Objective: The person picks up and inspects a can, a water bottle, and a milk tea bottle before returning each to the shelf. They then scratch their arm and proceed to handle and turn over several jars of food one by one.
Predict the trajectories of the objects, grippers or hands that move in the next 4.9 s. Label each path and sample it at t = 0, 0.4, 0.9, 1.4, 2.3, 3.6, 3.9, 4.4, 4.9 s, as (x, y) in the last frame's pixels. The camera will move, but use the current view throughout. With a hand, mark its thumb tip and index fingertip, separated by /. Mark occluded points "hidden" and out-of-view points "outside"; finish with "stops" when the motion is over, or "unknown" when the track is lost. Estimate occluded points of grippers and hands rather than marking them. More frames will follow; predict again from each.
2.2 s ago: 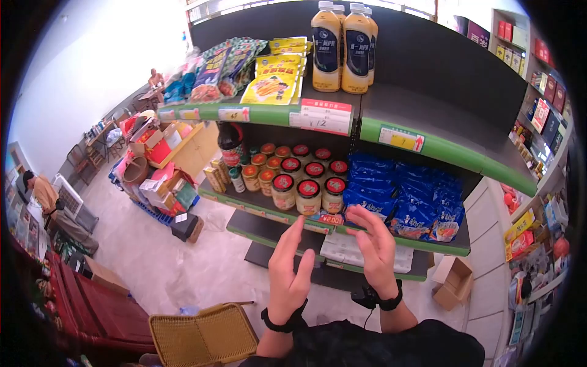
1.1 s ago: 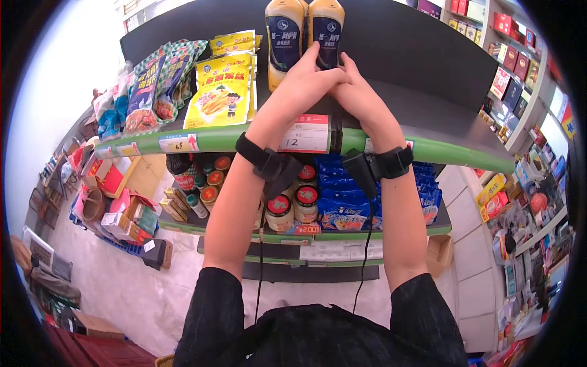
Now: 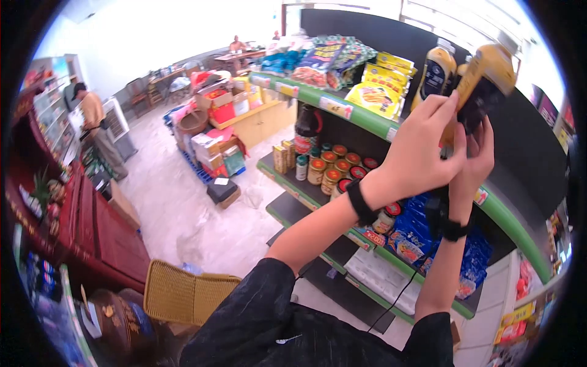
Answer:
yellow milk tea bottle with navy label: (479, 90) (317, 237) (161, 328) hidden hidden hidden hidden hidden hidden
left hand: (459, 148)/(452, 97) (306, 284)/(289, 257) (189, 356)/(161, 342) unknown
right hand: (458, 124)/(476, 111) (309, 281)/(321, 245) (192, 353)/(181, 326) (93, 363)/(83, 344) unknown

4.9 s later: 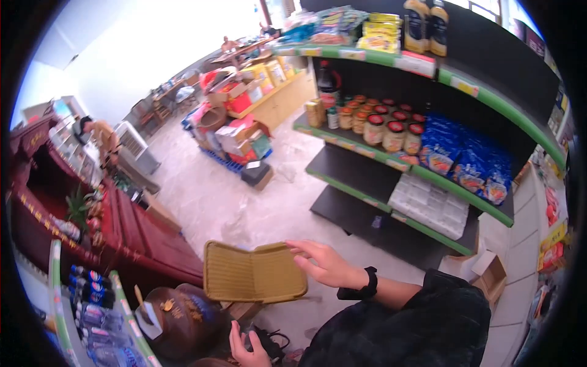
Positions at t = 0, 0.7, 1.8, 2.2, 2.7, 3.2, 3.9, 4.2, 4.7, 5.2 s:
yellow milk tea bottle with navy label: (415, 24) (415, 24) (412, 18) (416, 23) (421, 25) (424, 14) (330, 94) (329, 145) (243, 241) (138, 357)
left hand: (251, 332)/(236, 322) (405, 200)/(395, 184) (417, 35)/(406, 20) (419, 37)/(411, 26) (415, 38)/(407, 29) (414, 34)/(399, 12) (338, 127)/(316, 113) (338, 182)/(317, 169) (272, 268)/(242, 266) outside
right hand: (297, 259)/(288, 243) (451, 175)/(447, 168) (412, 38)/(421, 30) (414, 41)/(424, 33) (420, 43)/(429, 37) (416, 32)/(427, 27) (347, 124)/(345, 101) (344, 177)/(337, 158) (277, 261)/(266, 242) (172, 365)/(158, 350)

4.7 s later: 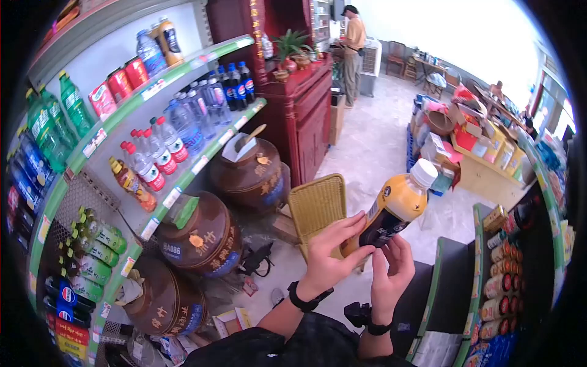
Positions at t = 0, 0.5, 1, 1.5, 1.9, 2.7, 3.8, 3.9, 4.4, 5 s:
yellow milk tea bottle with navy label: (390, 213) (209, 148) (183, 133) (212, 49) (209, 23) (187, 35) (176, 41) (176, 41) hidden hidden
left hand: (369, 249)/(363, 220) (212, 180)/(200, 162) (187, 159)/(176, 151) (211, 74)/(204, 63) (205, 39)/(200, 26) (213, 46)/(199, 49) (213, 47)/(202, 44) (217, 54)/(208, 48) (218, 142)/(218, 138) (237, 208)/(241, 204)
right hand: (376, 251)/(390, 233) (215, 181)/(224, 164) (190, 160)/(194, 148) (215, 77)/(219, 68) (205, 30)/(210, 21) (180, 40)/(178, 42) (184, 38)/(183, 36) (190, 36)/(187, 32) (239, 120)/(239, 113) (272, 194)/(280, 184)

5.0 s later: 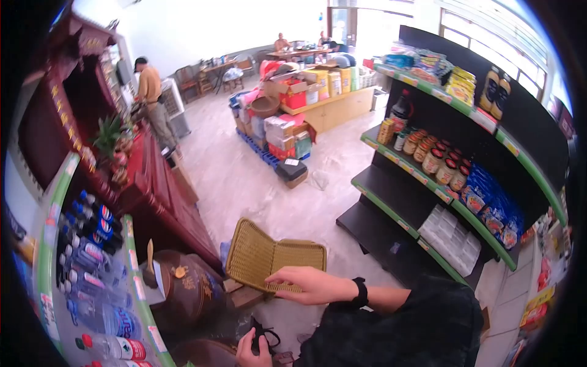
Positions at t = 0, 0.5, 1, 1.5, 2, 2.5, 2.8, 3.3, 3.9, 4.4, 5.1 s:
yellow milk tea bottle with navy label: (501, 97) (501, 97) (501, 97) (501, 97) (501, 97) (502, 98) (505, 98) (506, 89) (479, 99) (360, 240) (127, 341)
left hand: (261, 337)/(254, 330) (401, 249)/(395, 241) (476, 188)/(476, 180) (502, 88)/(501, 84) (512, 96)/(507, 96) (508, 97)/(505, 97) (511, 95)/(509, 96) (515, 87)/(513, 88) (486, 146)/(476, 111) (408, 279)/(370, 264) (192, 365)/(137, 359)
right hand: (280, 295)/(270, 280) (438, 229)/(431, 220) (485, 202)/(483, 195) (521, 124)/(520, 112) (507, 94)/(510, 95) (502, 94)/(504, 96) (503, 94)/(511, 98) (511, 82)/(512, 83) (477, 117)/(473, 100) (364, 259)/(360, 208) (150, 356)/(127, 322)

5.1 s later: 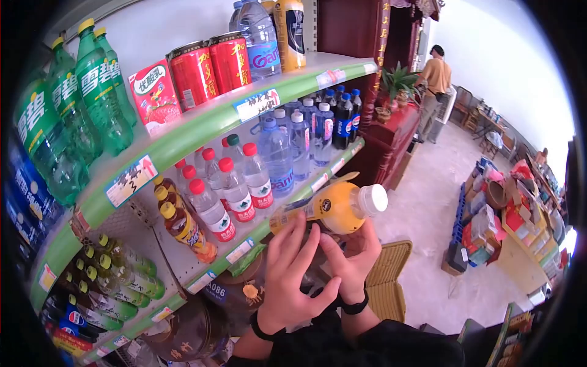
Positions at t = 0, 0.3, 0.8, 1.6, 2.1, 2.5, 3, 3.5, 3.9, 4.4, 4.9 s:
yellow milk tea bottle with navy label: (328, 209) (362, 116) (361, 30) (294, 31) (296, 35) (296, 35) hidden hidden hidden hidden hidden
left hand: (335, 277)/(316, 225) (368, 168)/(368, 127) (359, 83)/(358, 54) (332, 63)/(320, 57) (355, 83)/(354, 68) (362, 198)/(368, 187) (376, 304)/(386, 296) (427, 366)/(436, 361) unknown
right hand: (321, 235)/(345, 203) (361, 136)/(375, 117) (364, 36)/(367, 24) (287, 24)/(287, 27) (369, 52)/(366, 43) (427, 211)/(427, 205) (429, 325)/(434, 317) outside outside unknown

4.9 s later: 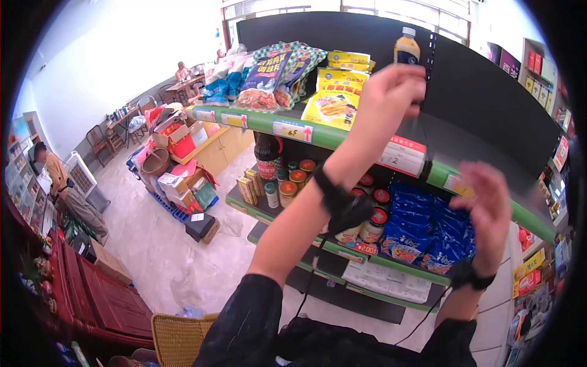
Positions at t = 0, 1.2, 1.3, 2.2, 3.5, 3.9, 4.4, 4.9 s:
yellow milk tea bottle with navy label: (406, 62) (408, 79) (415, 82) (465, 254) outside outside outside hidden
left hand: (424, 87)/(422, 73) (420, 59)/(420, 62) (428, 63)/(429, 67) (412, 310)/(445, 278) outside outside outside unknown
right hand: (472, 211)/(470, 167) (408, 80)/(408, 76) (410, 79)/(412, 75) (437, 280)/(463, 218) outside outside outside unknown

